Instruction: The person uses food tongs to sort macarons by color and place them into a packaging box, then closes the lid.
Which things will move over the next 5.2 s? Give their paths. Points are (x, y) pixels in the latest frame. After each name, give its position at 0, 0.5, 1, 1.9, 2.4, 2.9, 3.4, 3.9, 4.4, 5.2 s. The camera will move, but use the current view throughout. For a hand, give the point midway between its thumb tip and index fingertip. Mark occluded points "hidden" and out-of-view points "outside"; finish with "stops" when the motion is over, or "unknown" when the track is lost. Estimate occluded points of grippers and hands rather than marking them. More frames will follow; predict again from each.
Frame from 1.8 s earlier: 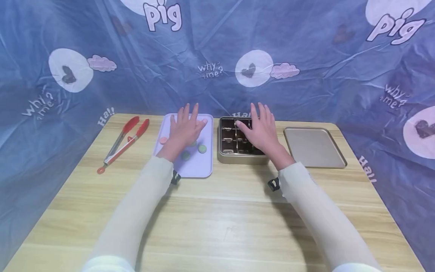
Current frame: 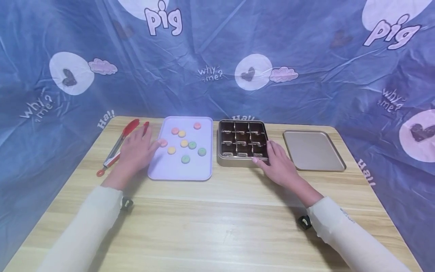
red-tipped metal tongs: (120, 144) (120, 144) (120, 144) (120, 144) (120, 144) (124, 143) (123, 143) (122, 143) (119, 144) (132, 155)
left hand: (158, 132) (144, 134) (137, 139) (124, 146) (121, 150) (119, 149) (121, 145) (123, 150) (121, 151) (133, 159)

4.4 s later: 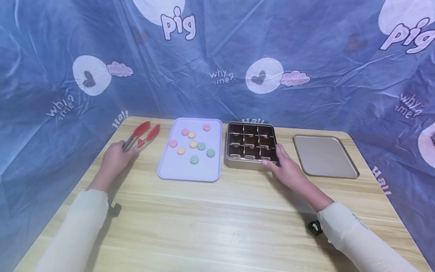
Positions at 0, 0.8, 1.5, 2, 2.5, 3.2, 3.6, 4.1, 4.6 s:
red-tipped metal tongs: (135, 143) (148, 153) (162, 165) (167, 170) (168, 171) (168, 172) (167, 172) (164, 173) (163, 173)
left hand: (134, 150) (145, 157) (158, 171) (162, 175) (164, 177) (164, 176) (163, 176) (161, 176) (160, 177)

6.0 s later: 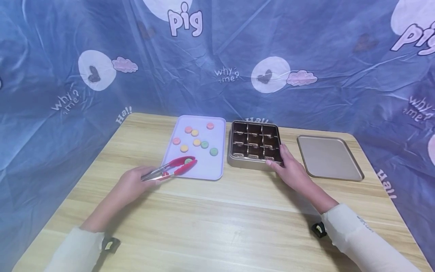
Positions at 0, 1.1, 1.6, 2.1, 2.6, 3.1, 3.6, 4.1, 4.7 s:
red-tipped metal tongs: (162, 172) (177, 159) (193, 151) (210, 150) (216, 150) (216, 150) (209, 152) (192, 155) (187, 159)
green macaron: (188, 162) (204, 152) (220, 144) (236, 146) (241, 147) (239, 149) (237, 151) stops
left hand: (159, 176) (174, 163) (190, 154) (207, 153) (214, 155) (213, 153) (206, 153) (189, 158) (183, 162)

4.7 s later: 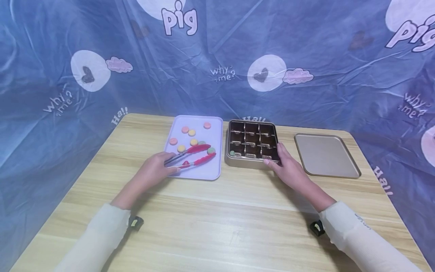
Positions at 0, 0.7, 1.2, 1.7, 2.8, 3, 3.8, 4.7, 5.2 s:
red-tipped metal tongs: (184, 159) (185, 159) (184, 159) (187, 153) (208, 141) (210, 141) (210, 139) (185, 148) (175, 157)
green macaron: (211, 150) (211, 150) (211, 150) (215, 143) (236, 135) (237, 134) (236, 142) stops
left hand: (179, 162) (181, 163) (180, 162) (183, 156) (205, 145) (207, 145) (206, 143) (182, 153) (170, 162)

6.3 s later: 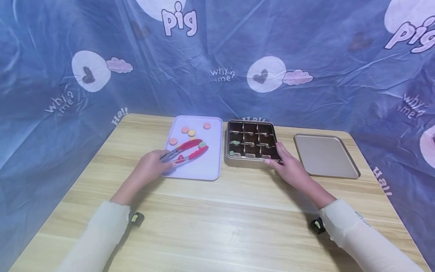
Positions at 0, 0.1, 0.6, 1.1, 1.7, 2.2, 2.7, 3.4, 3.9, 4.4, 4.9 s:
red-tipped metal tongs: (178, 154) (178, 154) (178, 155) (177, 156) (176, 157) (176, 155) (183, 148) (198, 136) (209, 131) (214, 130) (214, 130)
green macaron: (202, 144) (202, 144) (202, 145) (202, 146) (203, 146) (204, 144) (211, 138) (225, 128) (234, 124) (238, 125) (237, 128)

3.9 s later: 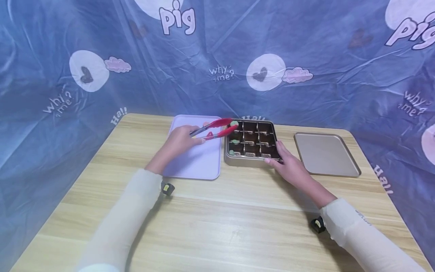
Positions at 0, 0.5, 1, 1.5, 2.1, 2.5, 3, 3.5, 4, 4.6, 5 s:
red-tipped metal tongs: (208, 131) (214, 129) (213, 129) (206, 130) (188, 138) (173, 145) (163, 152) (157, 156) (154, 158) stops
left hand: (206, 135) (211, 132) (211, 132) (203, 134) (183, 142) (169, 149) (159, 158) (154, 161) (149, 164) stops

